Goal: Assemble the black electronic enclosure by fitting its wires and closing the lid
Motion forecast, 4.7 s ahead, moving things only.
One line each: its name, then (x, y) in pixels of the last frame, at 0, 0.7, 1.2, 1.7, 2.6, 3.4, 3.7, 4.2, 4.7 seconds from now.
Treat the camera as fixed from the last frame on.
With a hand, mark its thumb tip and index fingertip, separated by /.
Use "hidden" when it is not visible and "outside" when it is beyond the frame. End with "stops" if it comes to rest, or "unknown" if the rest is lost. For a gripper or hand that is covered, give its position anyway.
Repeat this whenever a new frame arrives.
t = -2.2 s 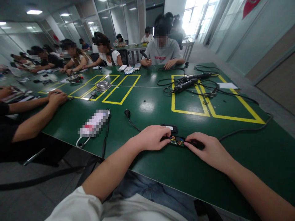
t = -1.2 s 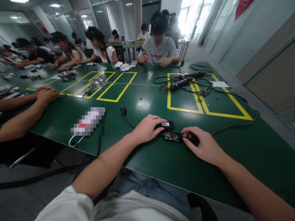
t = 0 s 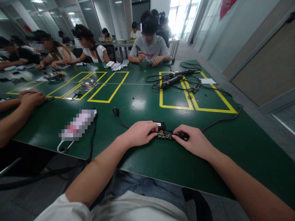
black enclosure lid with white label: (159, 125) (158, 124) (166, 133) (157, 124) (158, 124) (158, 123) (158, 120) (166, 134) (161, 123)
left hand: (155, 134)/(154, 135) (154, 127)/(158, 125) (161, 137)/(166, 133) (153, 126)/(154, 124) (155, 134)/(154, 135) (154, 126)/(159, 124) (155, 125)/(160, 119) (160, 139)/(169, 134) (156, 129)/(159, 124)
right hand: (173, 135)/(173, 137) (177, 135)/(173, 135) (178, 137)/(172, 130) (175, 137)/(173, 134) (175, 136)/(175, 138) (177, 137)/(175, 136) (179, 138)/(175, 133) (177, 138)/(176, 136) (178, 138)/(177, 136)

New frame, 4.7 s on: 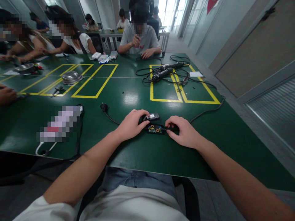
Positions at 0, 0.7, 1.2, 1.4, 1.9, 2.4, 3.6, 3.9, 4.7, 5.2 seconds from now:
black enclosure lid with white label: (152, 117) (150, 118) (150, 119) (149, 117) (158, 127) (149, 116) (147, 115) (147, 115) (156, 122) (150, 119)
left hand: (147, 123)/(150, 119) (145, 125)/(140, 129) (144, 121)/(146, 120) (145, 120)/(149, 117) (151, 130)/(158, 127) (145, 120)/(147, 114) (147, 122)/(143, 120) (146, 119)/(148, 114) (151, 126)/(156, 121) (147, 128)/(144, 129)
right hand: (168, 131)/(167, 129) (165, 128)/(166, 130) (168, 129)/(169, 131) (169, 131)/(171, 131) (169, 131)/(172, 132) (169, 131)/(173, 132) (164, 128)/(173, 132) (165, 127)/(166, 131) (167, 125)/(168, 130) (164, 130)/(164, 130)

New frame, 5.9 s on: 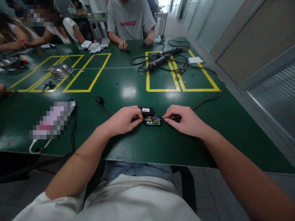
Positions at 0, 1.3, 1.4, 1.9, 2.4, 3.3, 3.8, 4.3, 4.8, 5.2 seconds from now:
black enclosure lid with white label: (146, 110) (148, 111) (148, 111) (154, 118) (155, 114) (152, 118) (146, 109) stops
left hand: (140, 120)/(139, 122) (143, 115)/(148, 114) (143, 112)/(149, 110) (150, 121)/(155, 116) (150, 120)/(155, 114) (148, 123)/(153, 117) (142, 113)/(142, 110) (140, 120)/(140, 121) (138, 118)/(141, 120) (137, 119)/(139, 120)
right hand: (164, 119)/(164, 122) (164, 121)/(163, 123) (163, 120)/(162, 122) (164, 118)/(161, 113) (164, 122)/(160, 113) (163, 123)/(158, 112) (162, 121)/(159, 113) (159, 121)/(158, 121) (163, 119)/(160, 120) (163, 119)/(160, 121)

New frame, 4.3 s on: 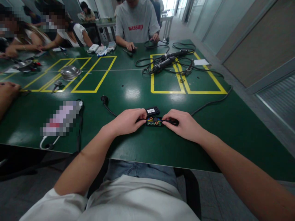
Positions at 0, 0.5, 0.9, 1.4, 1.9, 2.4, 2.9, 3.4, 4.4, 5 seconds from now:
black enclosure lid with white label: (151, 111) (151, 111) (151, 111) (151, 111) (151, 111) (147, 109) (157, 119) (149, 110) (151, 112) (151, 112)
left hand: (144, 122)/(144, 122) (142, 120)/(145, 122) (141, 120)/(144, 121) (141, 119)/(143, 121) (143, 119)/(145, 122) (144, 113)/(147, 110) (151, 123)/(158, 121) (144, 114)/(148, 110) (142, 121)/(145, 121) (145, 114)/(149, 113)
right hand: (163, 123)/(162, 123) (167, 121)/(164, 122) (167, 121)/(164, 123) (167, 121)/(164, 122) (166, 123)/(164, 125) (167, 122)/(164, 121) (168, 126)/(164, 112) (167, 123)/(167, 117) (166, 121)/(164, 123) (167, 122)/(165, 122)

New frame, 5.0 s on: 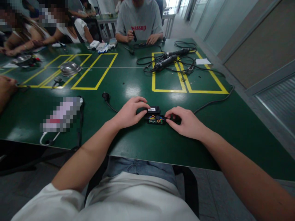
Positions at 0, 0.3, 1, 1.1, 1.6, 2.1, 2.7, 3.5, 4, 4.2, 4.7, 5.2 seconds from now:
black enclosure lid with white label: (152, 110) (150, 108) (157, 119) (157, 119) (152, 108) (152, 110) (152, 110) (152, 110) (157, 113) (158, 119) (152, 111) (152, 111)
left hand: (145, 112)/(150, 111) (146, 111)/(150, 107) (151, 123)/(155, 119) (151, 124)/(155, 119) (147, 113)/(149, 107) (146, 119)/(146, 119) (146, 120)/(147, 121) (146, 114)/(153, 111) (150, 119)/(157, 114) (150, 124)/(158, 120) (146, 114)/(147, 112) (149, 120)/(147, 122)
right hand: (167, 121)/(165, 120) (168, 119)/(165, 114) (164, 123)/(161, 117) (164, 124)/(161, 119) (166, 122)/(164, 112) (166, 121)/(165, 122) (167, 121)/(165, 122) (167, 121)/(165, 122) (168, 121)/(166, 116) (169, 121)/(166, 117) (167, 121)/(165, 119) (166, 121)/(165, 122)

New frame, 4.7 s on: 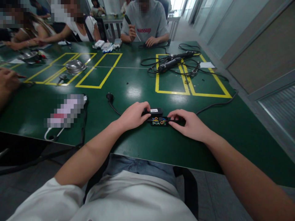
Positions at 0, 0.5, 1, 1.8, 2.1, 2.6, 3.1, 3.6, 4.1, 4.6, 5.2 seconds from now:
black enclosure lid with white label: (154, 111) (155, 112) (155, 112) (151, 107) (160, 119) (153, 110) (153, 112) (153, 112) (152, 111) (159, 116) (153, 108)
left hand: (149, 114)/(149, 112) (151, 121)/(149, 122) (152, 121)/(149, 122) (149, 112)/(153, 108) (155, 124)/(160, 120) (149, 113)/(151, 111) (150, 121)/(148, 122) (148, 120)/(149, 123) (149, 114)/(154, 111) (154, 119)/(159, 116) (149, 113)/(153, 109)
right hand: (169, 123)/(167, 120) (168, 122)/(167, 123) (168, 122)/(166, 123) (170, 123)/(168, 117) (170, 124)/(167, 114) (168, 122)/(167, 119) (166, 122)/(165, 123) (169, 122)/(167, 124) (168, 121)/(166, 123) (169, 124)/(168, 119) (170, 124)/(169, 119)

